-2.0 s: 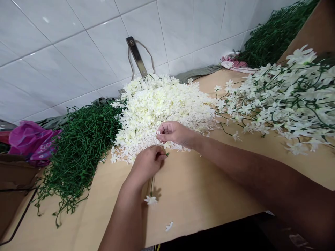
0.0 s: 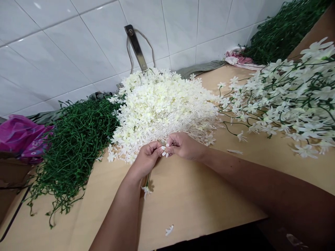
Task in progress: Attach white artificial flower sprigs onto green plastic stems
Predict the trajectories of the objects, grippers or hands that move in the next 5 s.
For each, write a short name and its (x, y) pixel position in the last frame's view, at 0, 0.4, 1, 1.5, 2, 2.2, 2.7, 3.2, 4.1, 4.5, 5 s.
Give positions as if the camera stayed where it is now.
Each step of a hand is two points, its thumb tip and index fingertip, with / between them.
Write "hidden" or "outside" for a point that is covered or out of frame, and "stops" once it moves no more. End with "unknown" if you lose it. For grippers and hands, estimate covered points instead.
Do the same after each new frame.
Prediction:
green forked stem with white blossom: (149, 175) (151, 175) (157, 174) (166, 139) hidden hidden hidden hidden hidden hidden hidden
white flower sprig: (165, 150) (164, 148) (166, 150) (184, 120) hidden hidden hidden hidden hidden hidden hidden
left hand: (168, 146)/(163, 154) (168, 145)/(163, 153) (167, 147)/(165, 157) (156, 138)/(162, 146) (159, 140)/(163, 144) (157, 140)/(161, 143) (158, 139)/(161, 147) (157, 138)/(161, 138) (145, 129)/(142, 129) (135, 123)/(134, 123) (147, 127)/(148, 126)
right hand: (162, 153)/(169, 148) (161, 150)/(169, 146) (161, 151)/(168, 147) (183, 120)/(189, 120) (274, 92)/(267, 91) (201, 152)/(201, 143) (187, 125)/(187, 125) (176, 126)/(173, 124) (190, 114)/(189, 115) (187, 115)/(189, 117) (177, 130)/(176, 131)

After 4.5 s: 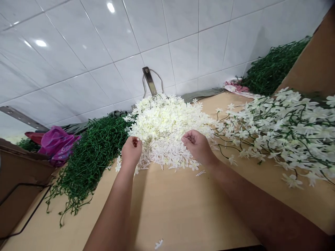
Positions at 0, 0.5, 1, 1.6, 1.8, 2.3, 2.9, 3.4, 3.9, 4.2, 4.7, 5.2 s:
white flower sprig: hidden (151, 143) (170, 152) (170, 153) (171, 154) (172, 151) (171, 153) (173, 153) (173, 153) (173, 152) (171, 154) (168, 159)
green forked plastic stem: hidden hidden hidden hidden hidden hidden hidden hidden hidden (62, 133) (164, 161) (159, 183)
left hand: (142, 141)/(140, 140) (150, 144)/(152, 143) (173, 153)/(170, 151) (171, 154)/(169, 151) (171, 155)/(172, 152) (169, 153)/(169, 150) (171, 153)/(171, 155) (109, 147)/(105, 144) unknown
right hand: (182, 138)/(184, 139) (174, 150)/(173, 151) (174, 150)/(174, 152) (175, 152)/(174, 153) (176, 152)/(173, 154) (172, 151)/(175, 151) (167, 154)/(174, 154) (170, 153)/(175, 155) (170, 153)/(175, 156) (170, 153)/(175, 156) (170, 155)/(174, 156) (167, 158)/(171, 160)

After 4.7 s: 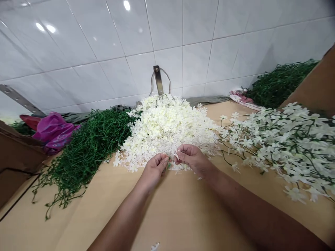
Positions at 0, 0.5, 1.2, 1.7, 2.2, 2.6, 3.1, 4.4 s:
white flower sprig: (176, 153) (174, 159) (173, 162) (170, 166) (173, 162) (170, 164) (173, 158) (180, 195)
green forked plastic stem: (169, 160) (161, 182) (162, 182) (161, 185) (158, 187) (160, 187) (159, 178) (162, 184)
left hand: (173, 157)/(169, 162) (173, 159)/(168, 167) (173, 161)/(167, 167) (173, 165)/(166, 170) (171, 160)/(170, 172) (171, 162)/(167, 172) (165, 159)/(167, 161) (169, 172)/(169, 179)
right hand: (176, 154)/(179, 156) (173, 157)/(176, 160) (171, 161)/(176, 162) (168, 166)/(173, 166) (171, 160)/(174, 163) (168, 164)/(173, 164) (174, 154)/(178, 155) (177, 161)/(176, 162)

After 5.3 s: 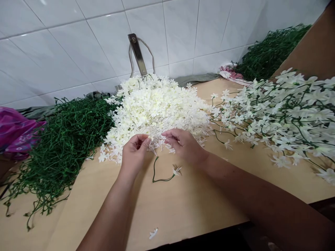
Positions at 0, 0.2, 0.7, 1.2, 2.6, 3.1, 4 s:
white flower sprig: (177, 171) (177, 171) (177, 171) (177, 171) (177, 171) (177, 171) (153, 181)
green forked plastic stem: (154, 181) (154, 181) (154, 181) (154, 181) (154, 181) (154, 181) (147, 171)
white flower sprig: (153, 142) (157, 141) (160, 144) (160, 145) (159, 148) (160, 145) (165, 145)
left hand: (152, 139)/(150, 138) (158, 143)/(154, 140) (162, 145)/(159, 144) (161, 145)/(159, 143) (163, 148)/(161, 145) (160, 146)/(157, 142) (155, 154)/(155, 155)
right hand: (168, 138)/(163, 137) (164, 143)/(164, 144) (166, 142)/(165, 146) (166, 142)/(166, 146) (163, 145)/(164, 150) (159, 149)/(162, 146) (161, 146)/(166, 147)

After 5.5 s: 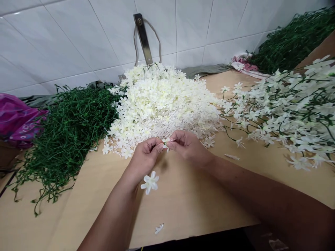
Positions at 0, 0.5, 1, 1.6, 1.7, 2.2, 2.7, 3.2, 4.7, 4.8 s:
white flower sprig: (150, 183) (175, 162) (175, 161) (177, 166) (176, 166) (179, 170) (179, 169) (171, 167) (172, 165) (173, 163)
green forked plastic stem: (156, 152) (158, 164) (159, 163) (161, 166) (161, 166) (162, 168) (163, 167) (161, 166) stops
white flower sprig: (166, 143) (169, 142) (167, 138) (169, 142) (169, 142) (172, 138) (170, 140) (169, 142) stops
left hand: (166, 145)/(164, 151) (168, 142)/(165, 147) (167, 143)/(164, 143) (170, 146)/(169, 149) (171, 147)/(168, 150) (168, 142)/(168, 152) (166, 140)/(163, 153) stops

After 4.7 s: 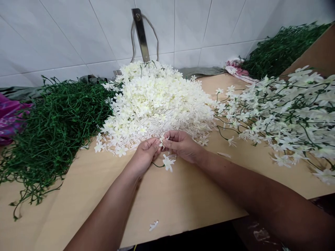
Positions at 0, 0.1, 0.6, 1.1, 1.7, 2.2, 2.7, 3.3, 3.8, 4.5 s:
white flower sprig: (168, 162) (169, 160) (165, 159) (167, 166) (166, 164) (170, 166) (171, 166) (170, 169) (170, 169) (167, 168)

